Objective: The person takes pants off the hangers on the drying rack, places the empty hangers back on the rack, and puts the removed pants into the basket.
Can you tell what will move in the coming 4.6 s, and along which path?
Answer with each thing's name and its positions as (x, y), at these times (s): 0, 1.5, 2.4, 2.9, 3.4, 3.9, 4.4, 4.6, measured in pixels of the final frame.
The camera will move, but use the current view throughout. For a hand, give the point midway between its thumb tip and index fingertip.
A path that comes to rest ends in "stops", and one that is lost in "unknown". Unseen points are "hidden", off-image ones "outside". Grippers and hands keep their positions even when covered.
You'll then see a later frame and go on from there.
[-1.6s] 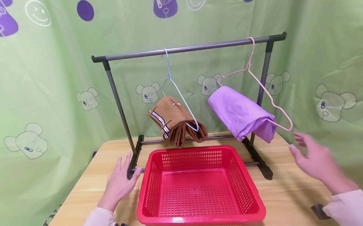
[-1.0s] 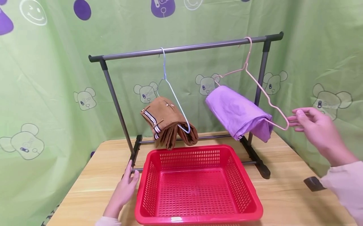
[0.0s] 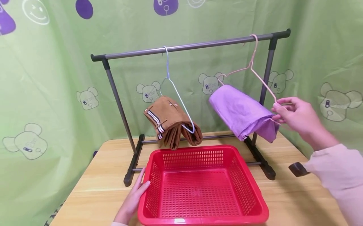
pink wire hanger: (251, 68) (250, 67) (251, 65) (253, 62) (255, 60) (256, 60) (256, 64) (255, 66)
right hand: (280, 105) (282, 100) (285, 98) (286, 99) (289, 97) (291, 99) (292, 104) (292, 106)

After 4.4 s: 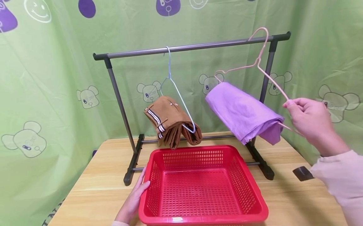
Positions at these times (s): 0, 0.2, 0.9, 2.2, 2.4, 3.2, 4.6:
pink wire hanger: (257, 66) (256, 67) (253, 73) (251, 83) (250, 84) (248, 87) (248, 88)
purple folded pants: (243, 112) (243, 113) (240, 118) (242, 128) (242, 128) (240, 130) (240, 132)
left hand: (156, 172) (156, 172) (156, 172) (160, 169) (165, 167) (196, 161) (230, 147)
right hand: (292, 105) (291, 107) (289, 111) (288, 119) (287, 119) (285, 122) (285, 124)

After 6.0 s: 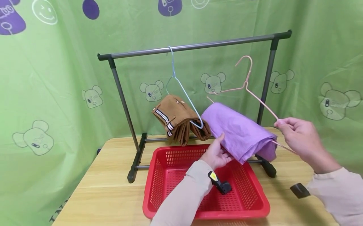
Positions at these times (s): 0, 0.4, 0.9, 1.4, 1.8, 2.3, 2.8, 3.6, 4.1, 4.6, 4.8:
purple folded pants: (239, 132) (238, 132) (237, 130) (238, 129) (240, 129) (242, 128) (246, 128) (248, 129) (244, 126) (242, 124) (242, 124)
left hand: (236, 138) (240, 137) (242, 134) (243, 132) (249, 131) (251, 129) (252, 126) (251, 123) (251, 122) stops
right hand: (283, 124) (284, 124) (284, 124) (285, 124) (286, 125) (286, 124) (282, 128) (285, 130) stops

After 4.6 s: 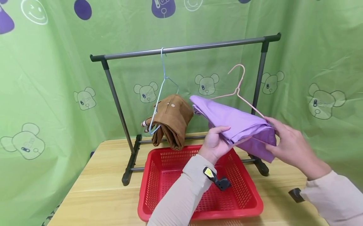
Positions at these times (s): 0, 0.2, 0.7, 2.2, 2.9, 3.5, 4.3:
pink wire hanger: (237, 94) (237, 95) (237, 96) (241, 101) (244, 100) (246, 98) (247, 98)
purple folded pants: (235, 124) (235, 124) (234, 122) (231, 117) (228, 119) (229, 123) (231, 131)
left hand: (241, 122) (241, 122) (238, 121) (231, 115) (227, 116) (227, 119) (227, 124)
right hand: (273, 131) (274, 131) (274, 132) (277, 136) (280, 135) (281, 138) (283, 135)

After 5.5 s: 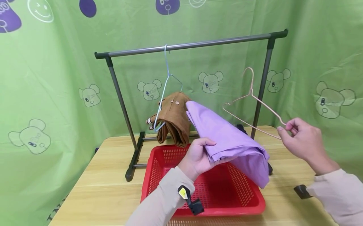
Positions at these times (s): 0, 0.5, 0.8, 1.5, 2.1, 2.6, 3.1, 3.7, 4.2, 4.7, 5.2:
purple folded pants: (228, 141) (225, 145) (223, 147) (218, 150) (213, 154) (211, 156) (210, 159) (208, 162) (207, 165) (202, 168) (199, 172)
left hand: (228, 139) (225, 144) (221, 143) (214, 151) (208, 157) (202, 161) (200, 165) (195, 170) (192, 176) (189, 180) (187, 174)

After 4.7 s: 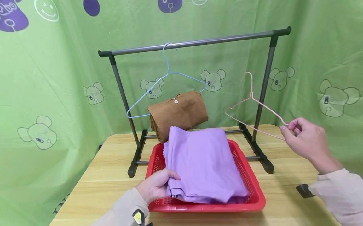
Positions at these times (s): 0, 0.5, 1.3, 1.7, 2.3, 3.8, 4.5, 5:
pink wire hanger: (251, 98) (251, 99) (252, 98) (251, 99) (251, 92) (251, 76) (253, 67) (255, 62)
purple folded pants: (203, 166) (200, 169) (199, 171) (199, 171) (200, 172) (203, 176) stops
left hand: (190, 177) (188, 172) (183, 160) (181, 153) (215, 169) (219, 176) (210, 170) (197, 159)
right hand: (292, 129) (293, 130) (294, 129) (292, 129) (291, 125) (297, 112) (305, 104) (308, 100)

